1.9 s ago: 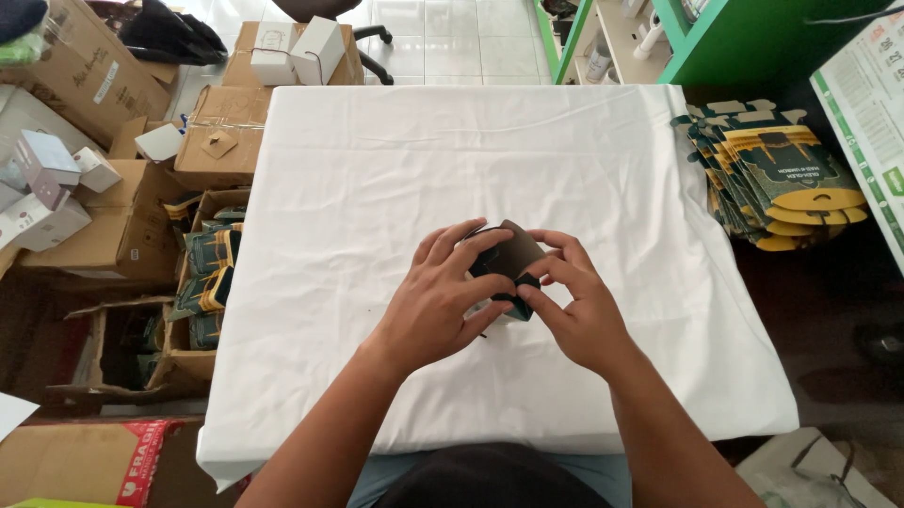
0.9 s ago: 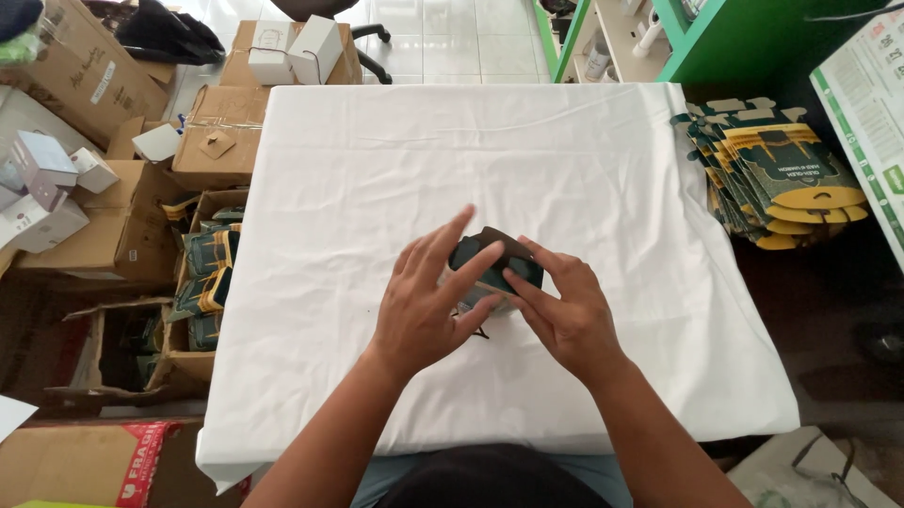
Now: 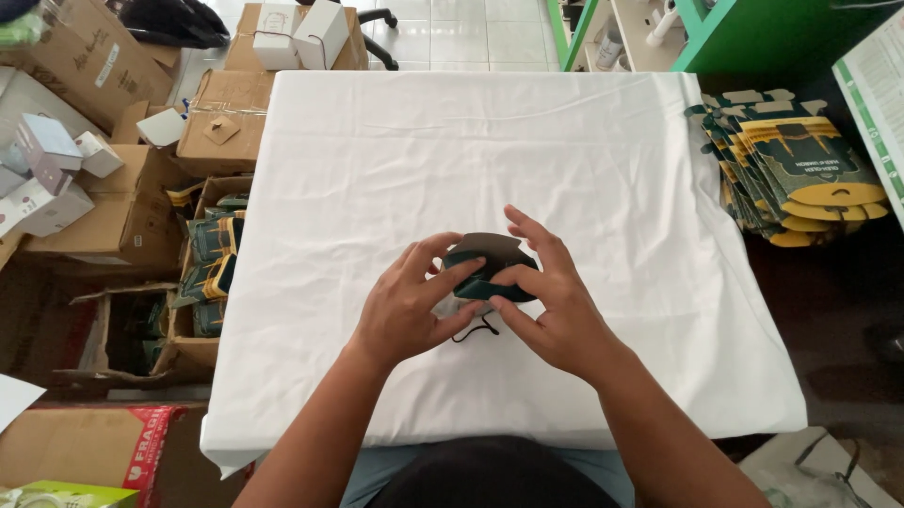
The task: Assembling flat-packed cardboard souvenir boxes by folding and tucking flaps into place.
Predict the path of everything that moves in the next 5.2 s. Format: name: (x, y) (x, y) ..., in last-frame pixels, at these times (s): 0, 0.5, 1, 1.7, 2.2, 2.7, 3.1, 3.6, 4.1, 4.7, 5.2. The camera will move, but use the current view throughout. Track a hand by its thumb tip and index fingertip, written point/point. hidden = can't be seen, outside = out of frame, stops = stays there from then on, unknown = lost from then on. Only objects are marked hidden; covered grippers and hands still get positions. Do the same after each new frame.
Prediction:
green and yellow cardboard souvenir box: (489, 277) (488, 280) (488, 285) (487, 288) (483, 290) (481, 280) (484, 300) (496, 289) (496, 294) (483, 317) (485, 319)
left hand: (479, 301)/(479, 267) (477, 303)/(477, 269) (482, 310)/(481, 260) (478, 316)/(474, 284) (477, 319)/(475, 283) (462, 301)/(460, 264) (469, 304)/(472, 282) (462, 311)/(442, 249) (460, 301)/(450, 231) (514, 383)/(451, 245) (517, 373)/(498, 265)
right hand: (492, 302)/(491, 297) (487, 298)/(487, 286) (481, 282)/(486, 282) (492, 304)/(497, 303) (491, 299)/(495, 298) (502, 310)/(500, 263) (514, 310)/(504, 275) (542, 315)/(545, 266) (509, 340)/(552, 292) (558, 342)/(547, 308) (499, 356)/(522, 309)

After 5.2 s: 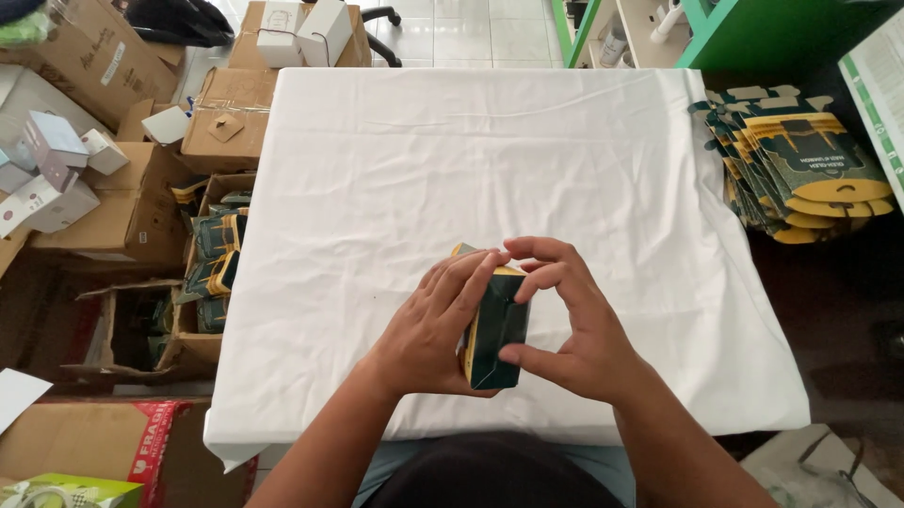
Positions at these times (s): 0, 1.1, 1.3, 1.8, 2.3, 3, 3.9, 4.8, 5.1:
green and yellow cardboard souvenir box: (484, 313) (475, 308) (475, 308) (470, 279) (514, 258) (504, 284) (475, 271) stops
left hand: (517, 367)/(498, 260) (516, 364)/(491, 253) (519, 366)/(497, 257) (532, 319)/(466, 231) (489, 298)/(488, 260) (447, 213)/(464, 205) (473, 290)/(445, 249) (496, 304)/(450, 247) (495, 308)/(454, 250)
right hand: (499, 350)/(521, 304) (512, 306)/(502, 285) (513, 298)/(507, 286) (479, 334)/(514, 249) (534, 298)/(548, 240) (557, 239)/(554, 186) (486, 280)/(524, 199) (497, 265)/(507, 270) (492, 284)/(500, 290)

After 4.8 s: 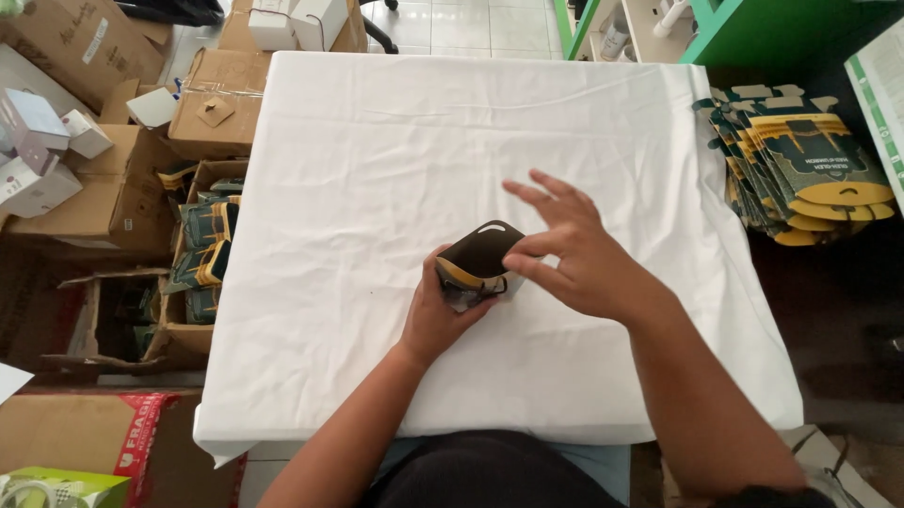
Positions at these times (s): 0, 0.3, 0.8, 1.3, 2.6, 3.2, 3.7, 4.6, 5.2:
green and yellow cardboard souvenir box: (476, 270) (479, 272) (488, 274) (483, 273) (492, 278) (490, 280) (491, 280) (496, 280) (490, 284)
left hand: (498, 302)/(453, 242) (497, 306)/(456, 245) (495, 304)/(457, 248) (494, 303)/(459, 252) (475, 276)/(475, 264) (470, 272)/(471, 265) (483, 293)/(477, 274) (485, 286)/(482, 281) (478, 272)/(474, 269)
right hand: (504, 264)/(513, 269) (499, 283)/(506, 289) (519, 230)/(515, 240) (498, 254)/(514, 261) (520, 280)/(517, 257) (527, 278)/(519, 257) (525, 283)/(521, 272) (535, 281)/(529, 260) (548, 284)/(542, 284)

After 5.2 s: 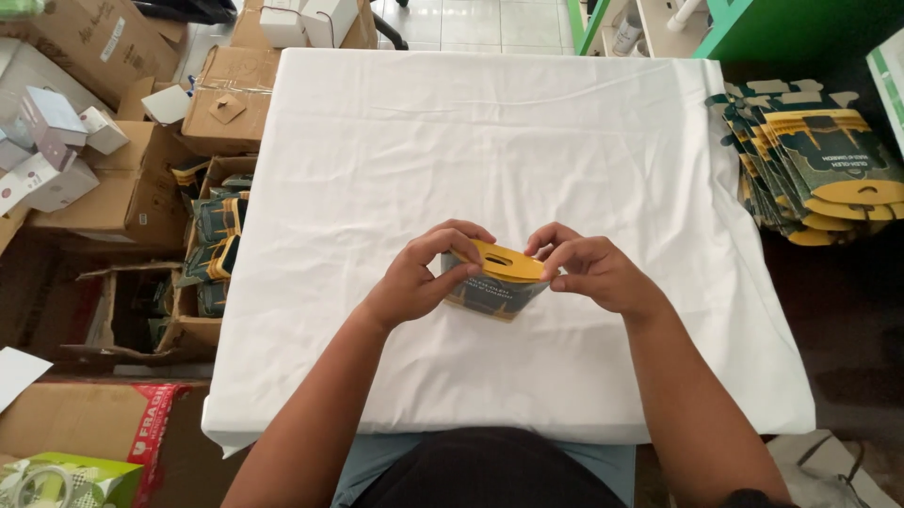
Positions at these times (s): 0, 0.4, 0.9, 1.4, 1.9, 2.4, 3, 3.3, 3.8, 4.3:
green and yellow cardboard souvenir box: (493, 281) (497, 283) (496, 285) (492, 286) (486, 312) (507, 326) (486, 271) (523, 219) (372, 218) (114, 188)
left hand: (481, 269)/(478, 267) (483, 288)/(475, 277) (478, 285)/(495, 282) (483, 286)/(497, 286) (472, 270)/(476, 248) (445, 229)/(461, 247) (387, 195)/(417, 218) (442, 251)/(413, 203) (342, 262)/(332, 242) (123, 205)/(134, 203)
right hand: (552, 282)/(546, 282) (556, 290)/(550, 296) (497, 275)/(506, 274) (489, 255)/(497, 258) (531, 231)/(535, 217) (583, 239)/(551, 252) (533, 287)/(516, 249) (494, 278)/(547, 214) (476, 338)/(468, 286) (477, 369)/(471, 326)

